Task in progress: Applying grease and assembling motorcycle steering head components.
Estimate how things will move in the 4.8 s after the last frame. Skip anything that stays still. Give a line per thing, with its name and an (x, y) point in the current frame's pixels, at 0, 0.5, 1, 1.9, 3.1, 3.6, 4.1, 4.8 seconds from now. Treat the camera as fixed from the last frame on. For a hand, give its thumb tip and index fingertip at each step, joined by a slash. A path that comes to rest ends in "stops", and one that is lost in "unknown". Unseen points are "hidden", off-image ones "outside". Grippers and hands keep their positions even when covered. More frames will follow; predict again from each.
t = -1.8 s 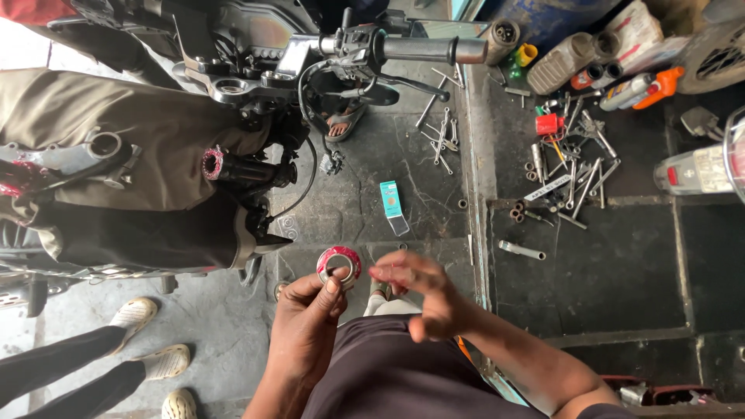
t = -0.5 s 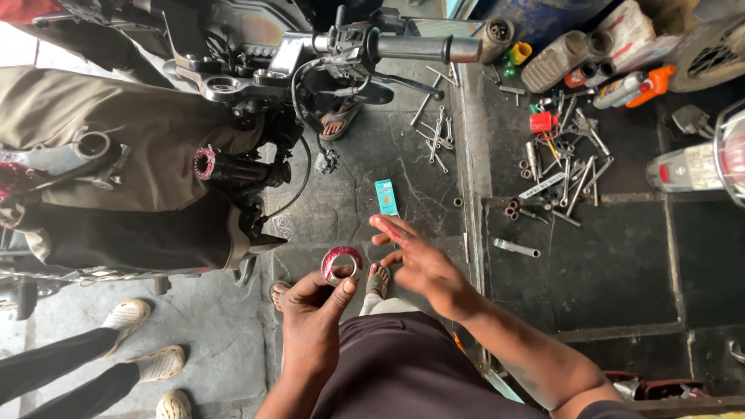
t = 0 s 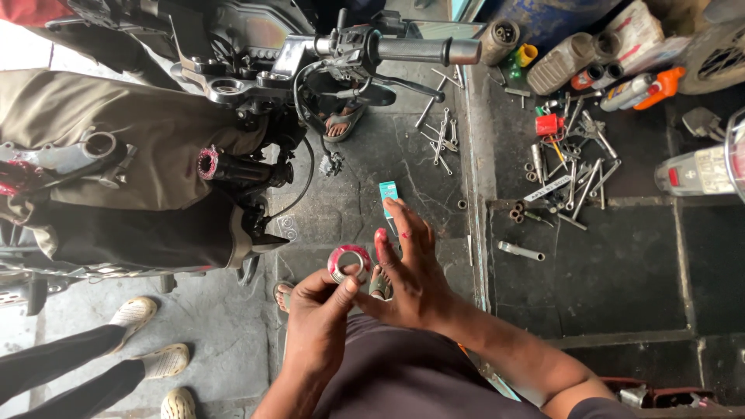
metal bearing ring coated in red grease: (349, 264) (344, 261) (356, 273) (356, 281) (376, 277) (388, 302) (351, 272) (370, 282)
left hand: (352, 282)/(355, 272) (349, 277)/(354, 270) (352, 291)/(358, 281) (348, 296)/(358, 292) (386, 317)/(375, 288) (370, 297)/(390, 313) (340, 282)/(357, 287) (370, 299)/(377, 287)
right hand: (345, 295)/(380, 231) (374, 257)/(366, 238) (408, 284)/(391, 225) (444, 266)/(358, 268) (390, 274)/(385, 220) (393, 298)/(360, 251) (466, 260)/(419, 191) (439, 295)/(395, 219)

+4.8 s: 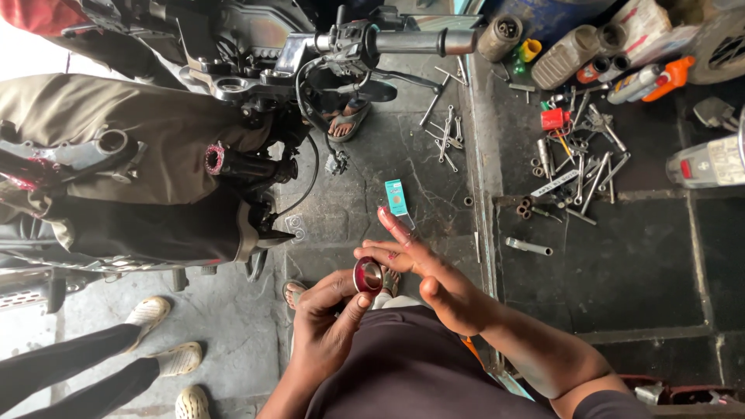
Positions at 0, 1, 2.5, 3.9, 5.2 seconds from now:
metal bearing ring coated in red grease: (368, 276) (371, 280) (361, 283) (358, 280) (348, 289)
left hand: (369, 293)/(376, 280) (360, 284)/(377, 293) (338, 287)/(361, 299) (340, 293)/(362, 290) (344, 303)/(356, 295)
right hand: (434, 286)/(391, 212) (420, 374)/(379, 249) (495, 297)/(367, 275) (491, 315)/(384, 280) (384, 291)/(355, 244)

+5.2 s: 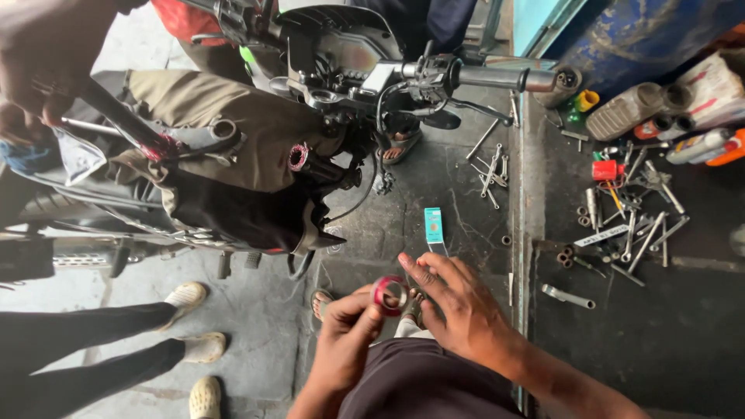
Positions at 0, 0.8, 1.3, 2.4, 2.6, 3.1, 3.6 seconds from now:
metal bearing ring coated in red grease: (390, 296) (357, 294) (353, 283) (355, 289) (363, 291) (355, 279) (366, 277)
left hand: (384, 308)/(396, 304) (342, 301)/(359, 303) (338, 294)/(359, 297) (329, 295)/(354, 297) (331, 299)/(355, 301) (331, 292)/(364, 277) (351, 290)/(371, 290)
right hand: (423, 305)/(406, 254) (417, 312)/(379, 298) (418, 294)/(387, 282) (415, 310)/(417, 261) (425, 313)/(422, 270) (433, 328)/(443, 247) (389, 323)/(406, 310)

